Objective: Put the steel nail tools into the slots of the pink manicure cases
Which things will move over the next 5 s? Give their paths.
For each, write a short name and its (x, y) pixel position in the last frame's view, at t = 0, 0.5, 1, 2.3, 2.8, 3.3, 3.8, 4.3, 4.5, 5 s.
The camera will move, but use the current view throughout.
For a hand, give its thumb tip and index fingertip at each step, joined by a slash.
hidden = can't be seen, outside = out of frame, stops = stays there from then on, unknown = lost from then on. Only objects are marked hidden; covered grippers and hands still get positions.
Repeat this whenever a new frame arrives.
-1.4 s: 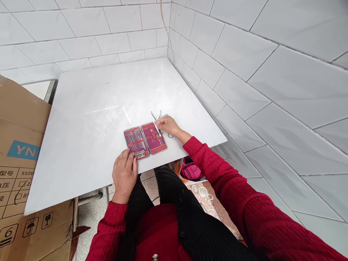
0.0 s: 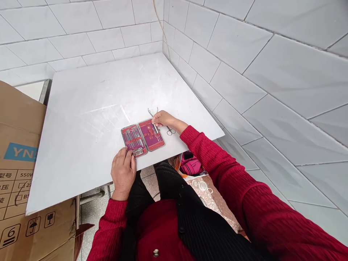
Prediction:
steel cuticle nippers: (152, 114) (152, 114) (152, 114) (150, 124) (147, 122) (147, 119) (150, 119) (150, 118) (150, 119) (151, 123)
left hand: (133, 157)/(133, 150) (133, 157)/(133, 150) (132, 157)/(133, 150) (133, 158)/(133, 151) (137, 148)/(139, 141) (150, 129)/(149, 132) (149, 127)/(150, 123) (149, 127)/(150, 130) stops
right hand: (151, 123)/(154, 124) (153, 125)/(155, 127) (162, 113)/(162, 116) (154, 120)/(155, 121) (151, 114)/(151, 115) (149, 113)/(150, 112) (151, 112)/(149, 110) (151, 112)/(148, 109) (150, 112)/(145, 107) (150, 118)/(144, 115)

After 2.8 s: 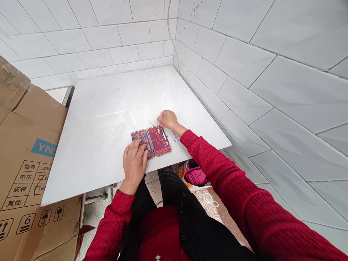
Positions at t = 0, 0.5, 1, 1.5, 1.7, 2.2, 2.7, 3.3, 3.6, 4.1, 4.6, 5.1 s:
steel cuticle nippers: (156, 128) (156, 125) (158, 125) (158, 124) (158, 126) (159, 129) (161, 132) (159, 134) stops
left hand: (146, 151)/(147, 145) (159, 134)/(158, 137) (158, 132)/(159, 129) (157, 133)/(159, 136) (158, 132)/(160, 135) (160, 132)/(160, 134) (159, 131)/(160, 133) (155, 135)/(156, 133) (153, 135)/(155, 132) (153, 139)/(155, 137) stops
right hand: (160, 120)/(160, 121) (159, 119)/(159, 118) (160, 118)/(158, 117) (160, 118)/(157, 115) (160, 119)/(155, 114) (158, 123)/(153, 120) (159, 126)/(154, 123) (159, 125)/(155, 127) (166, 120)/(162, 119) (173, 118)/(172, 123) (174, 120)/(171, 123) (171, 123)/(169, 122)

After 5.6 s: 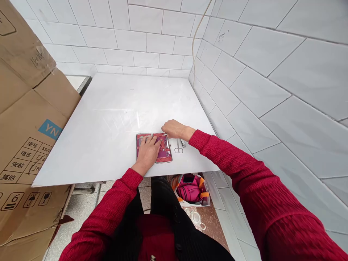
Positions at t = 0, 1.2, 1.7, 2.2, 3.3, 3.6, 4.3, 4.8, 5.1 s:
steel nail clipper: (183, 144) (183, 144) (183, 144) (182, 140) (179, 142) (174, 143) (157, 146) stops
left hand: (159, 146)/(161, 142) (155, 147)/(158, 144) (137, 158)/(139, 152) stops
right hand: (168, 135)/(166, 134) (181, 135)/(180, 138) (182, 148)/(182, 150) (185, 140)/(185, 142) (182, 143)/(183, 146) (176, 147)/(176, 146) (159, 149)/(160, 151) (161, 145)/(161, 144) (181, 150)/(181, 150)

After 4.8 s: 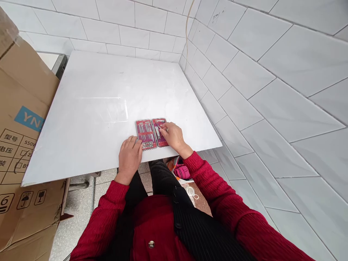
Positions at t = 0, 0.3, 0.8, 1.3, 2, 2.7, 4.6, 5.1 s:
small steel scissors: (177, 131) (177, 131) (176, 133) (178, 130) (170, 145) (164, 140) stops
right hand: (162, 130)/(161, 129) (180, 133)/(180, 133) (180, 136)/(180, 137) (182, 134)/(180, 135) (173, 148)/(174, 147) (170, 144)/(170, 143) (174, 148)/(170, 147) (174, 150)/(171, 149)

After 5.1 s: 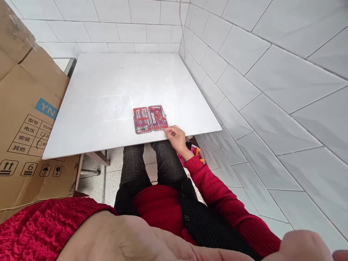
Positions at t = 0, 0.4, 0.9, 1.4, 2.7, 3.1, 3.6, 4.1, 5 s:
large steel nail clipper: (142, 128) (142, 128) (142, 128) (142, 128) (142, 128) (144, 130) (152, 127) (122, 127) (121, 127)
right hand: (167, 133)/(164, 132) (168, 132)/(165, 133) (167, 127)/(165, 127) (167, 120)/(166, 121) (147, 131)/(147, 129) (150, 130)/(149, 128) (158, 128)/(158, 126) (127, 127)/(129, 125) (139, 116)/(140, 115)

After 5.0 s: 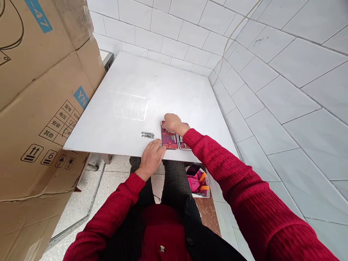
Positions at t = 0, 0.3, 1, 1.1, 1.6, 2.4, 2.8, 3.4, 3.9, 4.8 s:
thin steel cuticle pusher: (164, 130) (164, 129) (164, 130) (164, 130) (160, 126) (151, 128) stops
right hand: (166, 127)/(166, 126) (165, 129)/(164, 128) (162, 126)/(163, 128) (162, 125)/(163, 127) (156, 121)/(158, 122) (170, 128)/(172, 132) (169, 132)/(169, 132) (167, 132)/(165, 132) (164, 129)/(164, 129) (162, 123)/(163, 124)

